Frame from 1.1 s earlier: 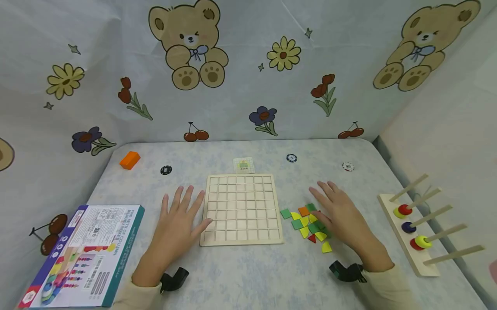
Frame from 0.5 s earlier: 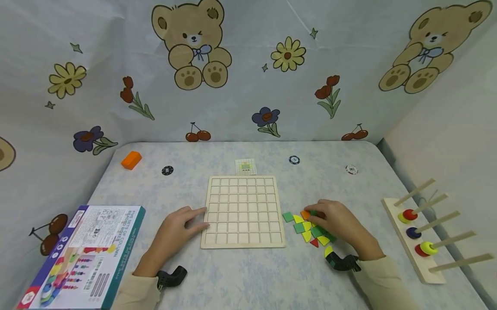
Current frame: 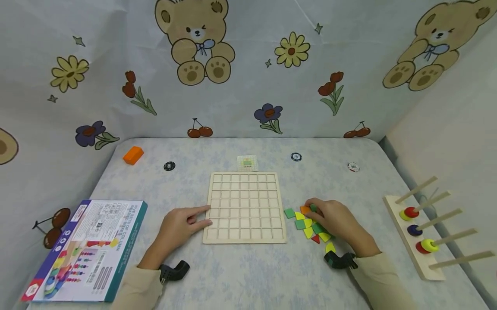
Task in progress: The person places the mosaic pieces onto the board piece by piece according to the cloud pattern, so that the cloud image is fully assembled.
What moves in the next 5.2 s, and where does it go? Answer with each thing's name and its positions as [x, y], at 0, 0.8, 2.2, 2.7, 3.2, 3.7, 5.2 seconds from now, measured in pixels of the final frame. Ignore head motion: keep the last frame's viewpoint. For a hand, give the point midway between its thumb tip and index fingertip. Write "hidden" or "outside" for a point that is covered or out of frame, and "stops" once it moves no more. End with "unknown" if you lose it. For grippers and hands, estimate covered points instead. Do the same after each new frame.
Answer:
orange square tile: [305, 210] [263, 188] [244, 185] stops
right hand: [309, 213] [267, 190] [249, 186] [251, 182] [292, 187] [323, 213] [303, 211]

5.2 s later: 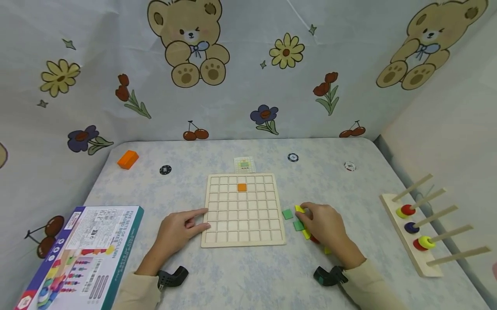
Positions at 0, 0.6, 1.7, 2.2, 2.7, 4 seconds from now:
yellow mosaic tile: [299, 209] [274, 193] [251, 187] stops
right hand: [301, 212] [276, 195] [253, 188] [256, 185] [300, 198] [310, 224]

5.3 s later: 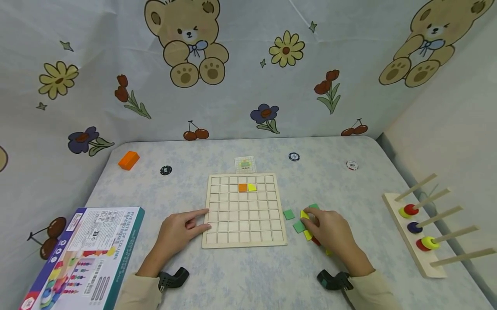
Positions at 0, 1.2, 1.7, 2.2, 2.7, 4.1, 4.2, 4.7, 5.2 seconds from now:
yellow mosaic tile: [304, 215] [262, 194] stops
right hand: [306, 218] [263, 195] [262, 194] [262, 195] [262, 196] [315, 232] [315, 238] [310, 235] [307, 233]

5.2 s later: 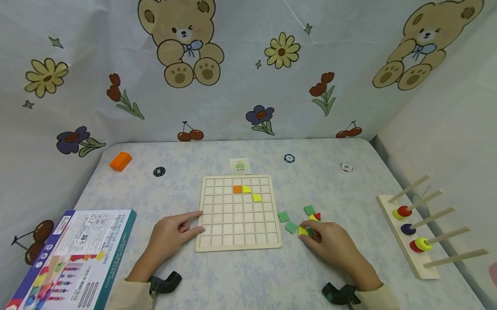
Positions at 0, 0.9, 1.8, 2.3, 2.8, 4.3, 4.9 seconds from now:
yellow quarter-circle tile: [302, 231] [262, 207] [258, 204] stops
right hand: [303, 235] [264, 208] [262, 207] [261, 207] [267, 201] [311, 225] [310, 223]

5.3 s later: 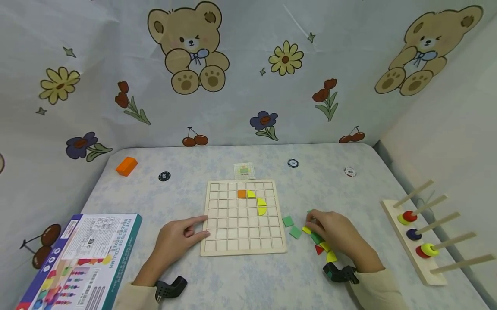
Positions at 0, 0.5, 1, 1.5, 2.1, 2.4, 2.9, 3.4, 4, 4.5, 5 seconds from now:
yellow mosaic tile: [306, 230] [306, 228] [284, 213] [243, 199] [231, 194] stops
right hand: [309, 226] [311, 233] [288, 216] [247, 202] [235, 196] [236, 195] [278, 196] [329, 234] [331, 252] stops

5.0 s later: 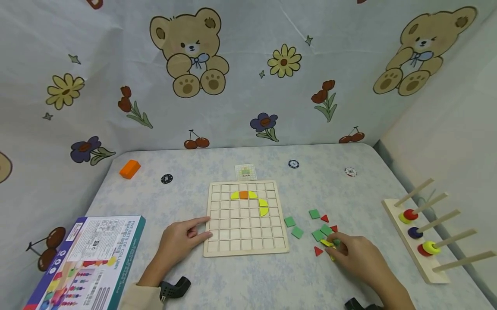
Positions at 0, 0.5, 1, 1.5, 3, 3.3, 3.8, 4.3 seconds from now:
yellow mosaic tile: [326, 243] [325, 245] [318, 237] [252, 221] [225, 205] stops
right hand: [329, 249] [329, 249] [322, 242] [257, 224] [228, 206] [232, 201] [286, 213] [335, 252]

